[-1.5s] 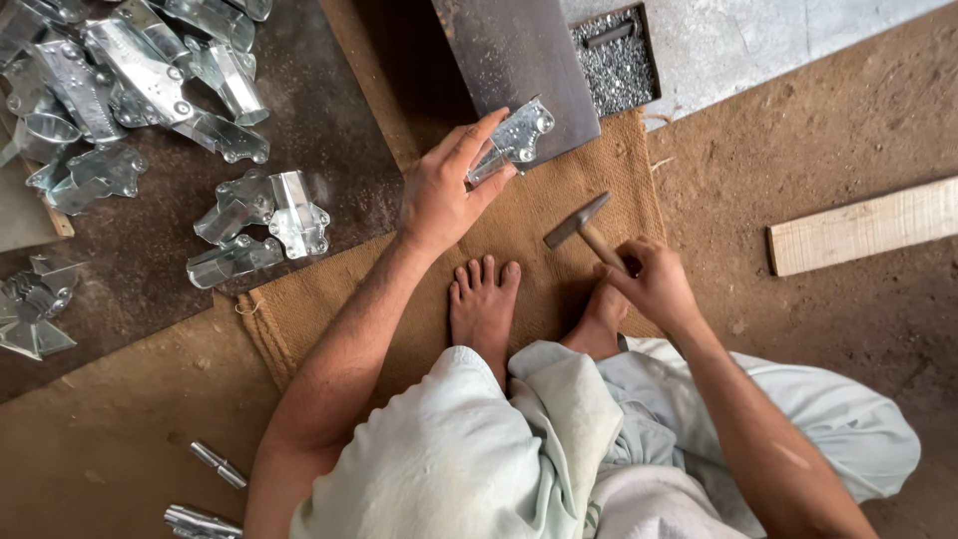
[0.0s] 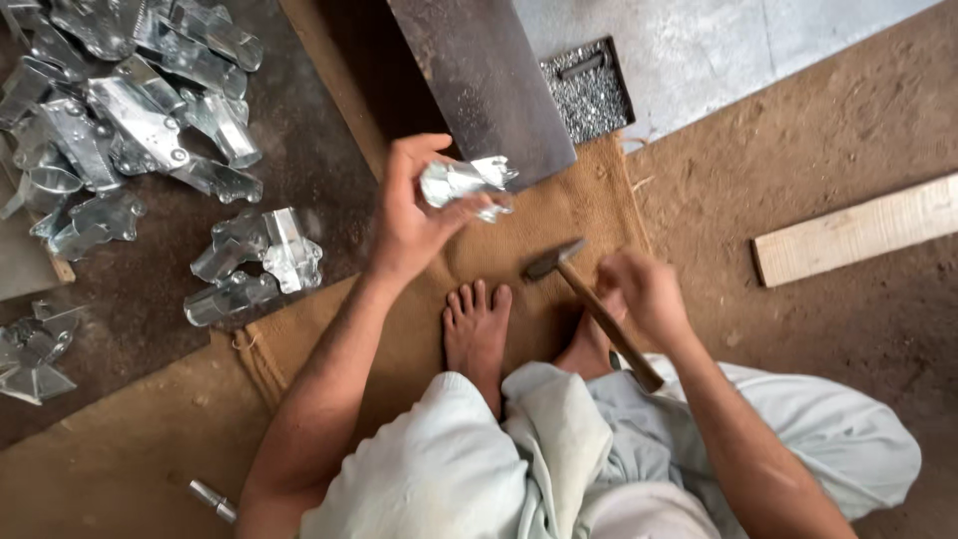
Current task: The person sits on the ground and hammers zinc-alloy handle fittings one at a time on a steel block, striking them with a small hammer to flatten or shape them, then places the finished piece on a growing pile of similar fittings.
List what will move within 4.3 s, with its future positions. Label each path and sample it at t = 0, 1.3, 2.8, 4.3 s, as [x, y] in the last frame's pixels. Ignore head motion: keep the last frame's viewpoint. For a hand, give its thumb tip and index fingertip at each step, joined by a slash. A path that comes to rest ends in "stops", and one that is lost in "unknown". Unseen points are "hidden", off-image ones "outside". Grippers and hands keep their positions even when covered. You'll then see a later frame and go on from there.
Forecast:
shiny metal handle fitting: [467, 183] [466, 138] [479, 127] [447, 157]
small wooden-handled hammer: [581, 292] [582, 277] [571, 278] [559, 261]
left hand: [479, 204]/[443, 146] [458, 108]/[457, 116] [500, 100]/[465, 102] [430, 120]/[437, 122]
right hand: [611, 264]/[603, 275] [610, 319]/[628, 314] [589, 295]/[609, 297] [494, 182]/[498, 158]

